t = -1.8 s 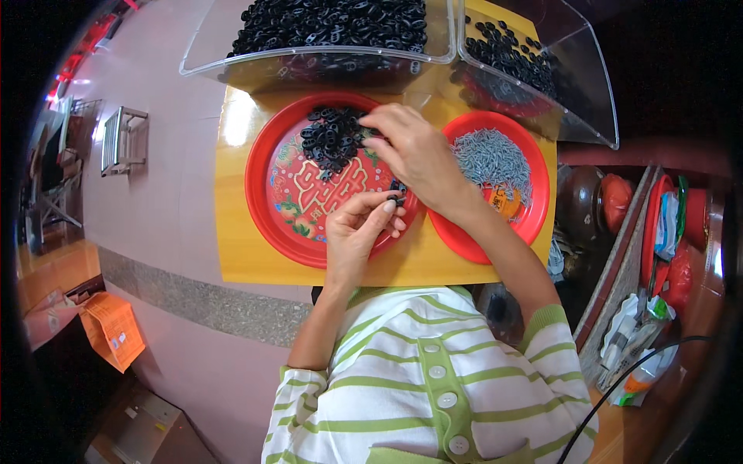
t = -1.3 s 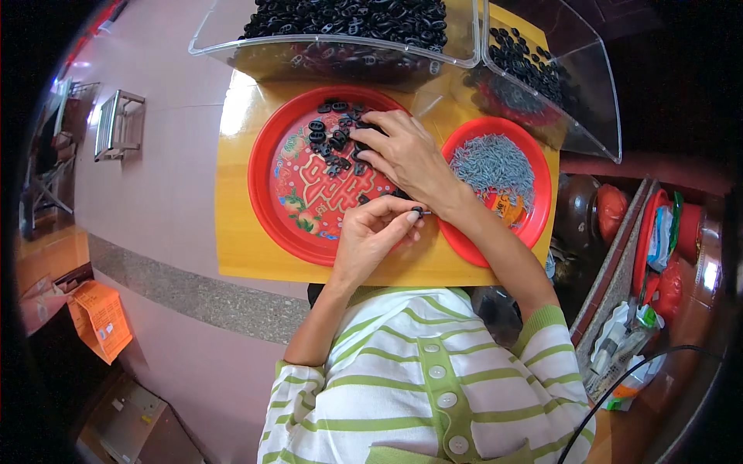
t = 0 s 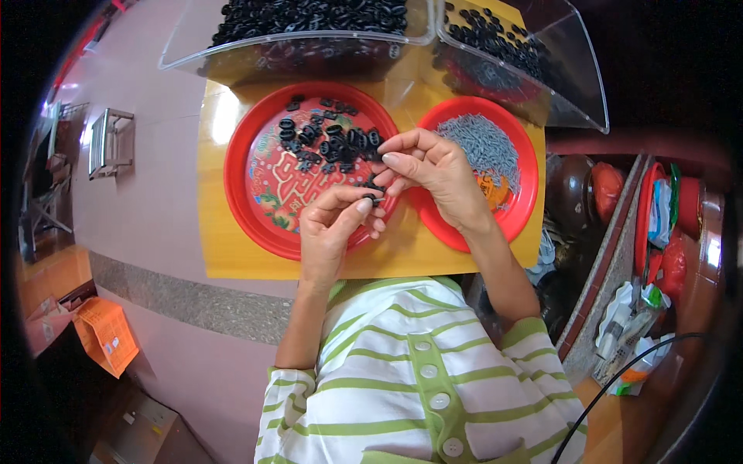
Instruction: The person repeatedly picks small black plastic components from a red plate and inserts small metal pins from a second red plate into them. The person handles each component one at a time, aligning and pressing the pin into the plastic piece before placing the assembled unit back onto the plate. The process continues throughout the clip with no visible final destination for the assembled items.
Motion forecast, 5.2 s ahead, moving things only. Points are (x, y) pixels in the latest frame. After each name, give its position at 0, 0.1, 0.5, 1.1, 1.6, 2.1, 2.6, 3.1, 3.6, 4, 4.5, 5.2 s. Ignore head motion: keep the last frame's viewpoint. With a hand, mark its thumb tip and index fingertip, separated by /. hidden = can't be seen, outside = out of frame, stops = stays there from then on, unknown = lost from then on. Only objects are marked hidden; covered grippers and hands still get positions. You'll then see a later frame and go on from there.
small black plastic insert: (369, 198) (377, 199) (384, 190) (385, 190) (389, 190) (395, 193) hidden hidden hidden hidden hidden hidden
black oval plastic shell: (376, 155) (388, 159) (417, 173) (408, 188) (399, 188) (401, 190) (402, 189) (404, 200) (398, 186) (403, 193) (406, 202) (566, 54)
left hand: (362, 201)/(373, 194) (368, 202)/(379, 195) (377, 195)/(385, 188) (379, 195)/(384, 187) (382, 197)/(389, 187) (392, 197)/(401, 192) (386, 189)/(391, 190) (392, 196)/(393, 206) (387, 190)/(390, 193) (395, 198)/(400, 184) (397, 205)/(400, 195) (359, 152)/(361, 136)
right hand: (393, 155)/(384, 147) (410, 161)/(399, 154) (425, 180)/(423, 163) (416, 192)/(406, 176) (409, 194)/(401, 178) (412, 195)/(406, 182) (400, 203)/(411, 182) (403, 214)/(412, 197) (399, 203)/(406, 182) (405, 210)/(416, 194) (406, 215)/(416, 203) (565, 65)/(573, 53)

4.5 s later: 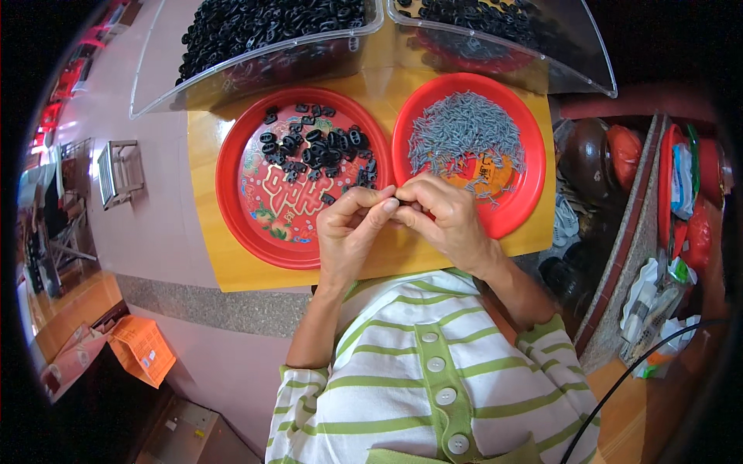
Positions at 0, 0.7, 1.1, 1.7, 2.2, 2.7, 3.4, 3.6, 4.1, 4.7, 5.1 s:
black oval plastic shell: (396, 200) (548, 9) hidden hidden hidden hidden hidden hidden hidden hidden hidden
small black plastic insert: hidden hidden hidden (366, 174) (364, 197) (369, 194) (375, 197) (378, 197) (377, 210) (378, 206) (372, 210)
small grey metal pin: hidden hidden hidden hidden hidden (431, 188) (389, 199) (390, 196) (385, 209) stops
left hand: (387, 204)/(390, 192) (339, 155)/(338, 139) (367, 172)/(362, 161) (358, 180)/(355, 175) (356, 204)/(359, 192) (361, 203)/(361, 186) (370, 202)/(375, 191) (371, 202)/(380, 190) (374, 215)/(384, 205) (372, 211)/(382, 203) (368, 216)/(377, 206)
right hand: (397, 214)/(406, 200) (550, 22)/(557, 7) (539, 89)/(538, 77) (444, 191)/(449, 185) (446, 186)/(454, 179) (440, 195)/(441, 185) (402, 200)/(403, 195) (403, 195)/(402, 191) (396, 206)/(396, 200) (396, 208)/(391, 196) (394, 207)/(390, 201)

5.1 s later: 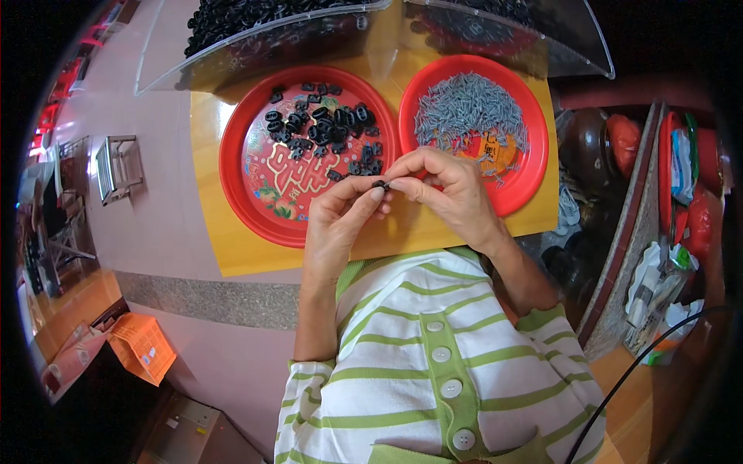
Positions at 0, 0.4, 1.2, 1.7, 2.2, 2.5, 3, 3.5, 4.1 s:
small black plastic insert: (380, 186) (377, 184) (371, 178) (357, 167) (353, 160) (363, 164) (363, 165) (371, 168) (376, 168)
black oval plastic shell: hidden hidden (361, 113) (370, 131) (376, 160) (385, 151) (391, 149) (386, 157) (383, 162)
left hand: (375, 191)/(385, 182) (374, 188)/(386, 182) (367, 182)/(379, 174) (351, 173)/(362, 160) (348, 167)/(357, 150) (359, 168)/(368, 151) (358, 170)/(367, 152) (366, 173)/(374, 161) (373, 177)/(378, 159)
right hand: (402, 182)/(398, 176) (394, 182)/(392, 178) (371, 122)/(371, 107) (383, 134)/(380, 136) (392, 160)/(382, 152) (396, 152)/(391, 140) (398, 155)/(392, 143) (398, 160)/(384, 145) (398, 164)/(387, 155)

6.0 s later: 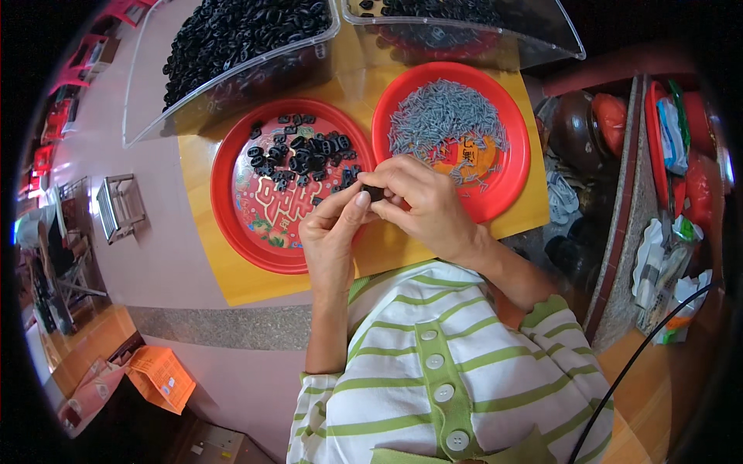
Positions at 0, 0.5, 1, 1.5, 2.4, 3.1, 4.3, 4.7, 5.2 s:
black oval plastic shell: (373, 193) (371, 189) (372, 186) (375, 192) (367, 197) (377, 207) hidden hidden hidden
small black plastic insert: hidden hidden hidden hidden hidden hidden hidden (351, 188) (367, 196)
left hand: (359, 197)/(363, 182) (367, 195)/(346, 166) (375, 199)/(358, 160) (367, 201)/(364, 174) (361, 209)/(356, 182) (365, 213)/(364, 195) (347, 162)/(343, 153) (349, 195)/(343, 176) (360, 200)/(368, 192)
right hand: (378, 204)/(373, 182) (377, 195)/(374, 177) (380, 196)/(382, 178) (380, 199)/(381, 186) (377, 207)/(380, 186) (378, 221)/(390, 205) (438, 189)/(443, 185) (433, 185)/(438, 180) (408, 189)/(402, 178)

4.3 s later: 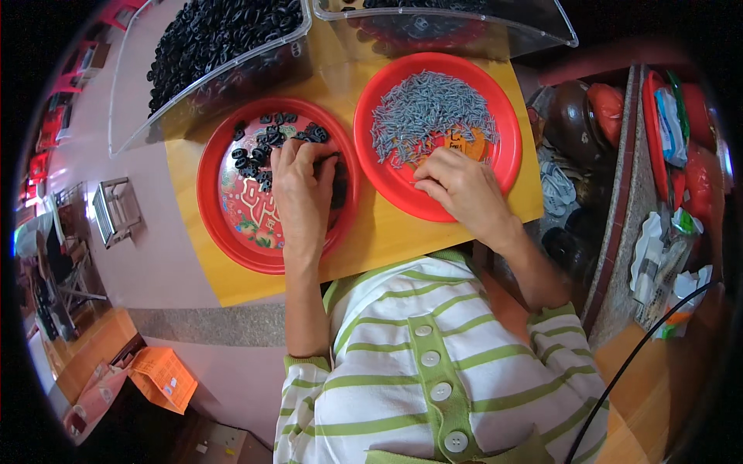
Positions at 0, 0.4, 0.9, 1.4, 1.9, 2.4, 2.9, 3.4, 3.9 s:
small black plastic insert: hidden (334, 187) (350, 194) (351, 194) (352, 190) (353, 193) (336, 186) (332, 187) (318, 183)
small grey metal pin: hidden hidden (378, 183) (358, 193) (359, 191) (359, 192) hidden hidden hidden
left hand: (330, 159)/(325, 151) (331, 194)/(325, 174) (343, 198)/(351, 190) (346, 200)/(354, 189) (348, 196)/(357, 187) (351, 199)/(353, 185) (330, 193)/(334, 182) (329, 195)/(333, 183) (314, 190)/(319, 180)
right hand: (424, 185)/(429, 180) (419, 180)/(424, 175) (390, 186)/(383, 176) (367, 189)/(363, 182) (369, 192)/(367, 188) (365, 192)/(369, 185) (330, 155)/(333, 142) (319, 150)/(315, 139) (342, 171)/(332, 159)

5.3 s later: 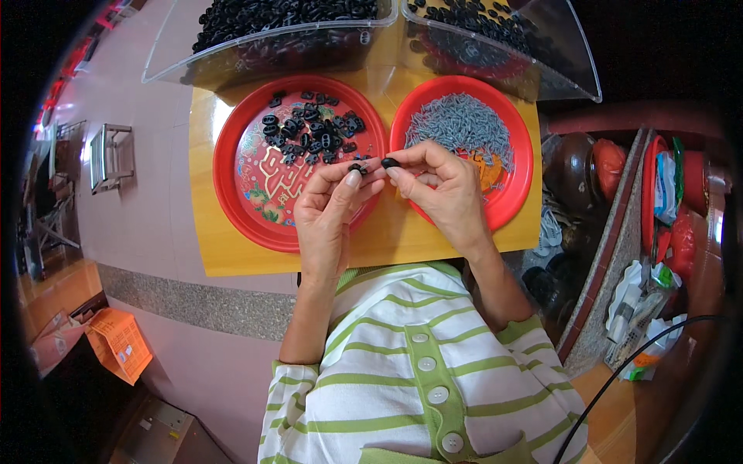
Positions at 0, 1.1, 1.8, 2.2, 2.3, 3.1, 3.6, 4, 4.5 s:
small black plastic insert: (356, 169) (365, 171) (370, 166) (371, 167) (373, 166) hidden hidden hidden hidden
black oval plastic shell: (390, 164) (380, 163) (378, 159) (376, 164) (378, 162) (386, 174) (385, 176) (379, 172) (393, 197)
left hand: (352, 174)/(358, 165) (362, 177)/(366, 170) (365, 171)/(371, 165) (367, 172)/(375, 167) (369, 170)/(378, 166) (372, 174)/(377, 180) (372, 177)/(377, 181) (370, 175)/(373, 163) (388, 207)/(389, 184)
right hand: (397, 171)/(394, 155) (393, 168)/(383, 154) (390, 165)/(383, 152) (389, 170)/(382, 157) (389, 171)/(385, 156) (387, 187)/(387, 162) (386, 190)/(388, 168) (386, 189)/(396, 170) (396, 212)/(407, 197)

